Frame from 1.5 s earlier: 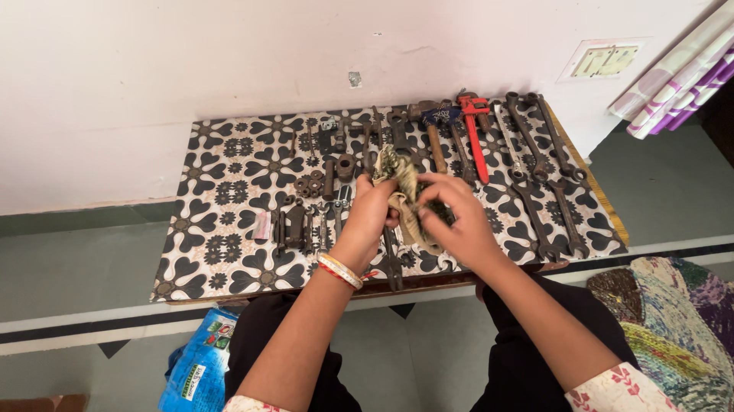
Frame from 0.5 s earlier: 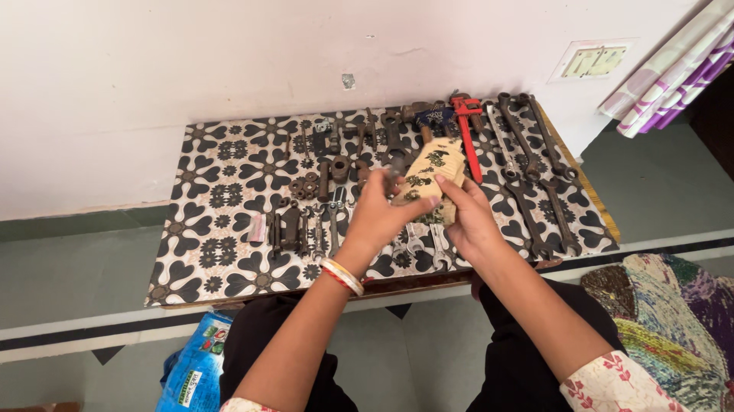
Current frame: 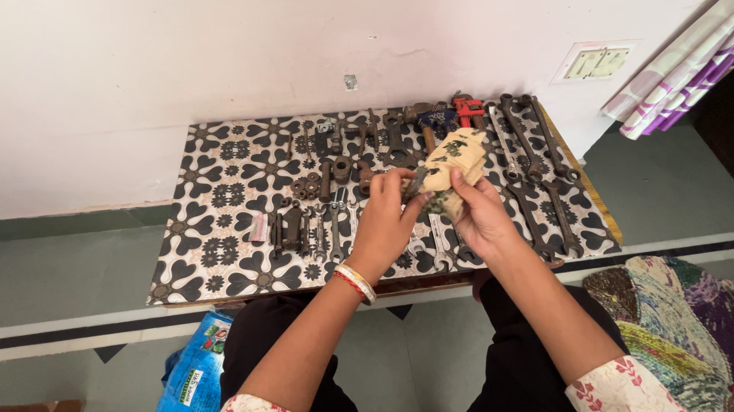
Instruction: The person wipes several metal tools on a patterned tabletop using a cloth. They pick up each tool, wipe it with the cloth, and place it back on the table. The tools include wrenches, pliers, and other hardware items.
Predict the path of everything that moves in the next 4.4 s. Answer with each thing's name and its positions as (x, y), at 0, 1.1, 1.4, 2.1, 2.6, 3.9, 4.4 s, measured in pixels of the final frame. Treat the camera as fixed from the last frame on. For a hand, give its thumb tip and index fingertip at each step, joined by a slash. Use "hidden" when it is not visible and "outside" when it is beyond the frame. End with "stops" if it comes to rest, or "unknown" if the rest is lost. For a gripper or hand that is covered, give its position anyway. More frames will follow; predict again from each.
beige and green patterned cloth: (452, 166) (439, 180) (438, 188) (440, 201) (470, 187) (435, 203) (461, 180)
large silver open-ended wrench: (404, 197) (395, 225) (400, 211) (412, 206) (407, 240) (417, 233) (436, 204)
left hand: (427, 196)/(411, 176) (431, 234)/(445, 221) (435, 192)/(405, 174) (439, 217)/(431, 201) (433, 195)/(436, 215) (436, 240)/(428, 237) (441, 199)/(428, 205)
right hand: (459, 171)/(452, 164) (451, 175)/(441, 181) (448, 181)/(447, 166) (448, 176)/(447, 162) (497, 151)/(463, 163) (418, 214)/(418, 200) (457, 168)/(450, 167)

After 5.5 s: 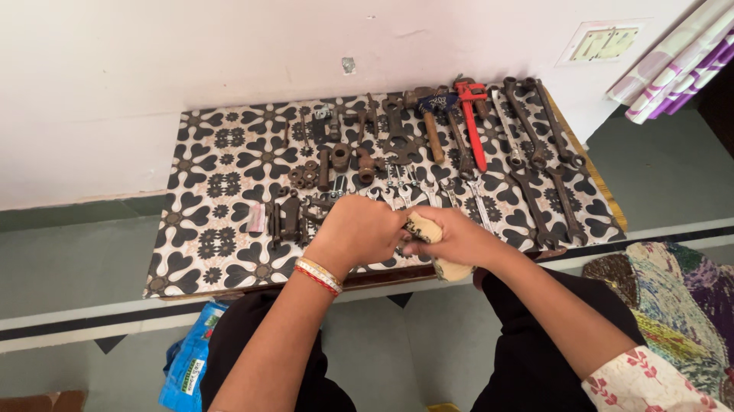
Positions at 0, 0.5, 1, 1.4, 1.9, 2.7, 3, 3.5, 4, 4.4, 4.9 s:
beige and green patterned cloth: (430, 236) (440, 221) (466, 196) (463, 189) (450, 189) (454, 197) (451, 195) (422, 185) (416, 200) (418, 209) (417, 212)
large silver open-ended wrench: (369, 223) (377, 222) (402, 200) (413, 208) (396, 191) (405, 217) (412, 227) (388, 190) (385, 199) stops
left hand: (403, 235)/(395, 224) (417, 223)/(399, 223) (409, 174)/(399, 183) (439, 176)/(424, 198) (434, 186)/(414, 173) (449, 198)/(415, 185) (456, 205)/(430, 201) (428, 210)/(379, 147) (418, 219)/(373, 150) (418, 214)/(384, 143) (391, 212)/(380, 141)
right hand: (407, 248)/(395, 227) (413, 235)/(418, 225) (468, 167)/(461, 164) (480, 158)/(443, 145) (476, 164)/(440, 162) (496, 154)/(452, 154) (491, 149)/(450, 133) (437, 202)/(447, 169) (428, 214)/(422, 200) (421, 214)/(421, 191) (423, 220)/(426, 202)

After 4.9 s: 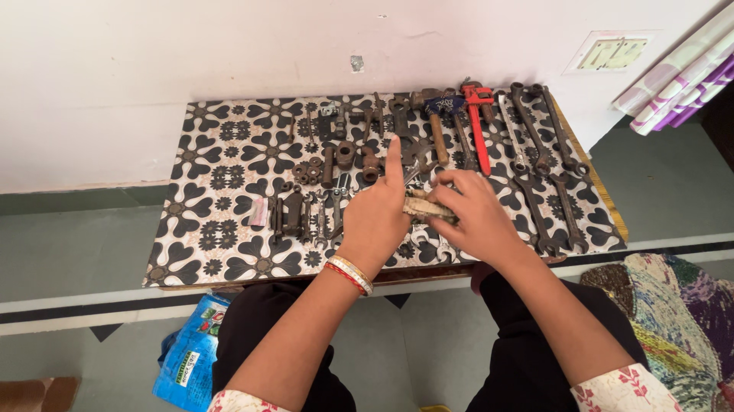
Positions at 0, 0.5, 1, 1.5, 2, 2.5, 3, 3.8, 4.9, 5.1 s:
beige and green patterned cloth: (425, 211) (424, 207) (434, 218) (457, 250) (456, 203) (445, 241) (449, 241) (428, 199) (449, 194) (450, 194)
large silver open-ended wrench: (396, 193) (391, 192) (407, 202) (412, 211) (398, 220) (386, 225) (375, 213) (378, 206) (403, 194) (407, 197)
left hand: (398, 210)/(391, 137) (401, 210)/(381, 137) (409, 222)/(419, 144) (444, 217)/(438, 177) (433, 212)/(427, 220) (407, 232)/(405, 231) (412, 203)/(412, 201) (390, 171)/(387, 178) (433, 181)/(422, 178) (437, 180)/(422, 184)
right hand: (431, 219)/(435, 201) (420, 222)/(419, 203) (425, 230)/(424, 192) (448, 222)/(424, 210) (471, 184)/(451, 178) (443, 241)/(420, 195) (438, 243)/(419, 224) (422, 183)/(426, 137) (457, 178)/(444, 159) (457, 174)/(449, 159)

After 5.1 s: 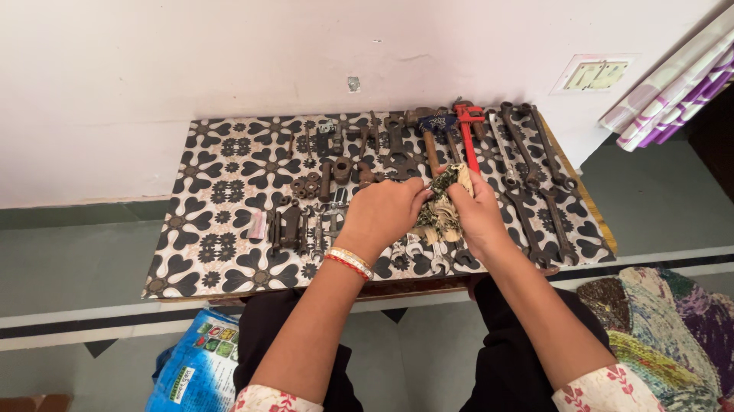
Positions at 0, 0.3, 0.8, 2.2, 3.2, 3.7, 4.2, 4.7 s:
beige and green patterned cloth: (443, 204) (444, 202) (458, 176) (432, 213) (435, 185) (454, 197) (477, 172) (423, 191)
large silver open-ended wrench: (401, 207) (404, 204) (383, 204) (371, 210) (414, 208) (424, 219) (452, 194) (445, 159)
left hand: (429, 191)/(416, 195) (427, 192)/(417, 197) (419, 192)/(397, 201) (400, 204)/(387, 206) (418, 178)/(422, 180) (440, 197)/(444, 202) (424, 234)/(402, 187) (420, 219)/(374, 171)
right hand: (449, 185)/(441, 171) (449, 189)/(440, 172) (467, 164)/(475, 132) (425, 200)/(419, 188) (441, 170)/(429, 148) (450, 177)/(432, 174) (490, 145)/(476, 142) (420, 178)/(416, 176)

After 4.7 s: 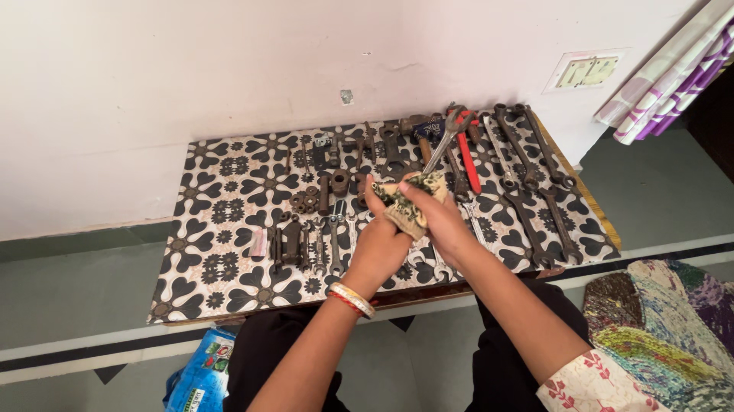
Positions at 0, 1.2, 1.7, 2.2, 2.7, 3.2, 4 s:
beige and green patterned cloth: (411, 200) (399, 235) (409, 214) (447, 195) (444, 191) (431, 197) (413, 222)
large silver open-ended wrench: (431, 167) (374, 188) (355, 184) (380, 195) (336, 179) (387, 198) (349, 186)
left hand: (410, 228)/(363, 182) (377, 173)/(389, 172) (337, 164)/(351, 168) (367, 161)/(396, 191) (315, 162)/(355, 161) (403, 174)/(412, 156) (327, 151)/(354, 175)
right hand: (406, 188)/(403, 185) (383, 233)/(379, 227) (399, 198)/(402, 191) (441, 178)/(445, 168) (455, 168)/(442, 173) (438, 172)/(418, 172) (400, 214)/(403, 194)

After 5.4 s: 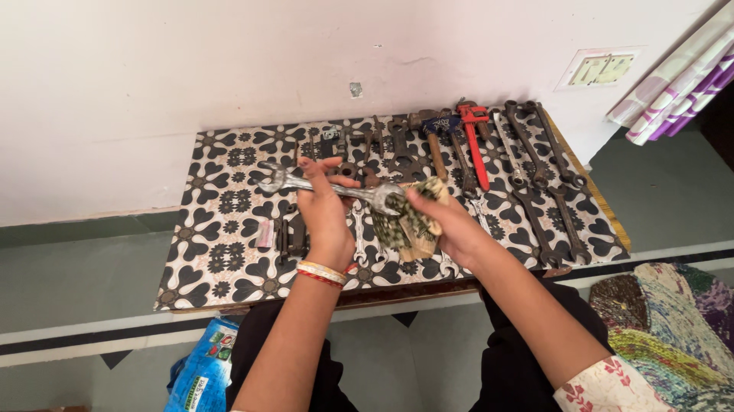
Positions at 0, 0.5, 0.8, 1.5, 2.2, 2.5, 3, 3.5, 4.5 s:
beige and green patterned cloth: (413, 217) (407, 216) (401, 231) (421, 209) (419, 197) (420, 193) (403, 211) (408, 223) (416, 234)
large silver open-ended wrench: (331, 189) (347, 193) (344, 196) (365, 178) (308, 181) (360, 193) (362, 193) (362, 195) (386, 204)
left hand: (302, 160)/(340, 165) (328, 163)/(367, 171) (321, 162)/(358, 172) (371, 168)/(389, 182) (293, 172)/(317, 174) (387, 178)/(379, 189) (397, 189)/(404, 189) (397, 194)/(398, 191) (438, 217)/(392, 212)
right hand: (411, 194)/(402, 195) (410, 208)/(400, 187) (406, 241)/(389, 204) (419, 211)/(418, 181) (426, 190)/(427, 178) (428, 186)/(424, 160) (420, 217)/(413, 197) (430, 213)/(435, 195) (421, 205)/(417, 184)

